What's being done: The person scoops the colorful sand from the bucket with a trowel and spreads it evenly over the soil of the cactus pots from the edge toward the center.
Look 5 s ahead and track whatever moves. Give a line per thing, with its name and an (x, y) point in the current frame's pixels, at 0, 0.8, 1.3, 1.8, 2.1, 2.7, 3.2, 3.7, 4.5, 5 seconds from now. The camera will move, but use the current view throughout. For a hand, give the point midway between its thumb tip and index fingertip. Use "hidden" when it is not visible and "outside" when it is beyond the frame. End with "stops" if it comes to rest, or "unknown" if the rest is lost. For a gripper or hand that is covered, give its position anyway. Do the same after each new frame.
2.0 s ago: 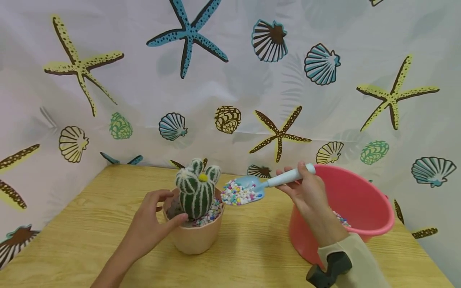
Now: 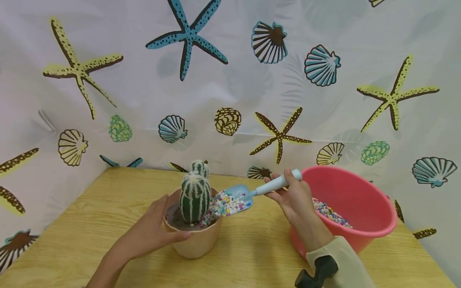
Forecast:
left hand: (173, 205) (175, 206) (182, 205) (182, 205) (183, 205) (175, 205) (182, 206) stops
right hand: (268, 166) (264, 168) (262, 168) (261, 168) (261, 168) (258, 166) (256, 164) (256, 161) (254, 156) (249, 156)

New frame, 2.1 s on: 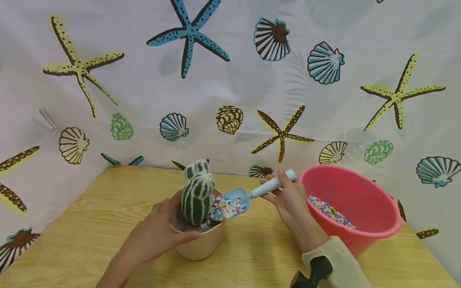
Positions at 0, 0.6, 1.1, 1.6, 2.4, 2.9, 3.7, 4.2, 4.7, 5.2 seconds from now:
light blue plastic trowel: (249, 196) (248, 195) (247, 193) (250, 192) (252, 187) (248, 187) (244, 184) (237, 186) (245, 184) (248, 184)
right hand: (263, 167) (260, 165) (258, 163) (258, 160) (256, 154) (250, 155) (243, 152) (238, 156) (243, 154) (248, 154)

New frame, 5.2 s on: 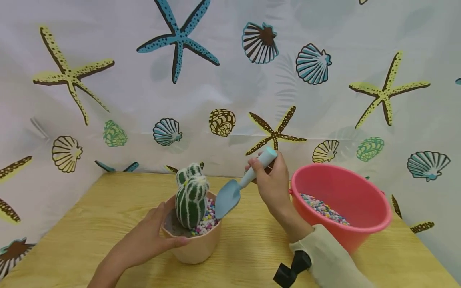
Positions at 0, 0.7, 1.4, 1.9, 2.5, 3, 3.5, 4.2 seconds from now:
light blue plastic trowel: (241, 185) (257, 182) (283, 179) (299, 177) (321, 171) (340, 171) (349, 182) (351, 187)
left hand: (177, 208) (170, 210) (178, 216) (200, 227) (222, 224) (243, 218) (263, 202) (284, 189)
right hand: (240, 156) (260, 152) (285, 150) (303, 148) (328, 141) (351, 144) (345, 153) (332, 157)

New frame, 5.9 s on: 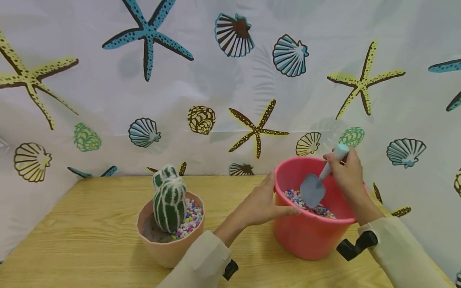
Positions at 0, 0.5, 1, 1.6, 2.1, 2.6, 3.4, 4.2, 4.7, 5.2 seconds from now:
light blue plastic trowel: (321, 178) (310, 183) (315, 182) (324, 175) (322, 172) (321, 171) (317, 171) (304, 173) (289, 176) (273, 180)
left hand: (274, 183) (273, 182) (272, 182) (272, 182) (272, 182) (272, 182) (254, 187) (234, 189) (221, 195) (206, 205)
right hand: (308, 151) (304, 152) (313, 154) (330, 154) (331, 154) (330, 154) (328, 153) (317, 154) (305, 157) (290, 158)

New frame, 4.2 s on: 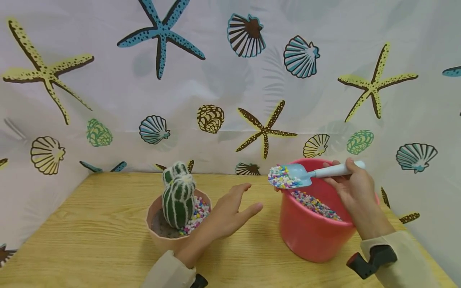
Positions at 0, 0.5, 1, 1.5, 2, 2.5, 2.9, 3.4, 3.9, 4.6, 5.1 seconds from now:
light blue plastic trowel: (312, 174) (297, 177) (281, 180) (271, 184) (256, 190) (245, 194) (240, 196) (236, 198) (234, 200) stops
left hand: (242, 188) (230, 194) (215, 202) (192, 209) (167, 213) (152, 205) (157, 205) (155, 207) (162, 207) stops
right hand: (325, 155) (314, 158) (298, 159) (287, 163) (270, 165) (259, 167) (255, 170) (250, 172) (249, 173) (245, 174) (243, 174)

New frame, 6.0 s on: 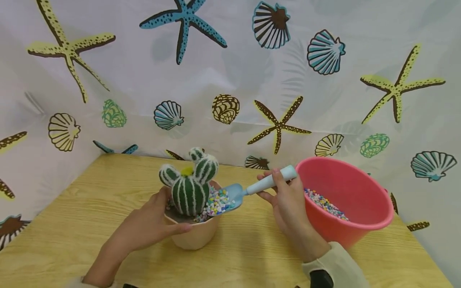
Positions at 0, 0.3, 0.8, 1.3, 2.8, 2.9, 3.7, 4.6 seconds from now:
light blue plastic trowel: (245, 192) (244, 192) (245, 190) (249, 187) (248, 186) (249, 185) (269, 184) (306, 178)
right hand: (258, 165) (256, 166) (255, 162) (256, 158) (255, 159) (256, 158) (276, 152) (315, 146)

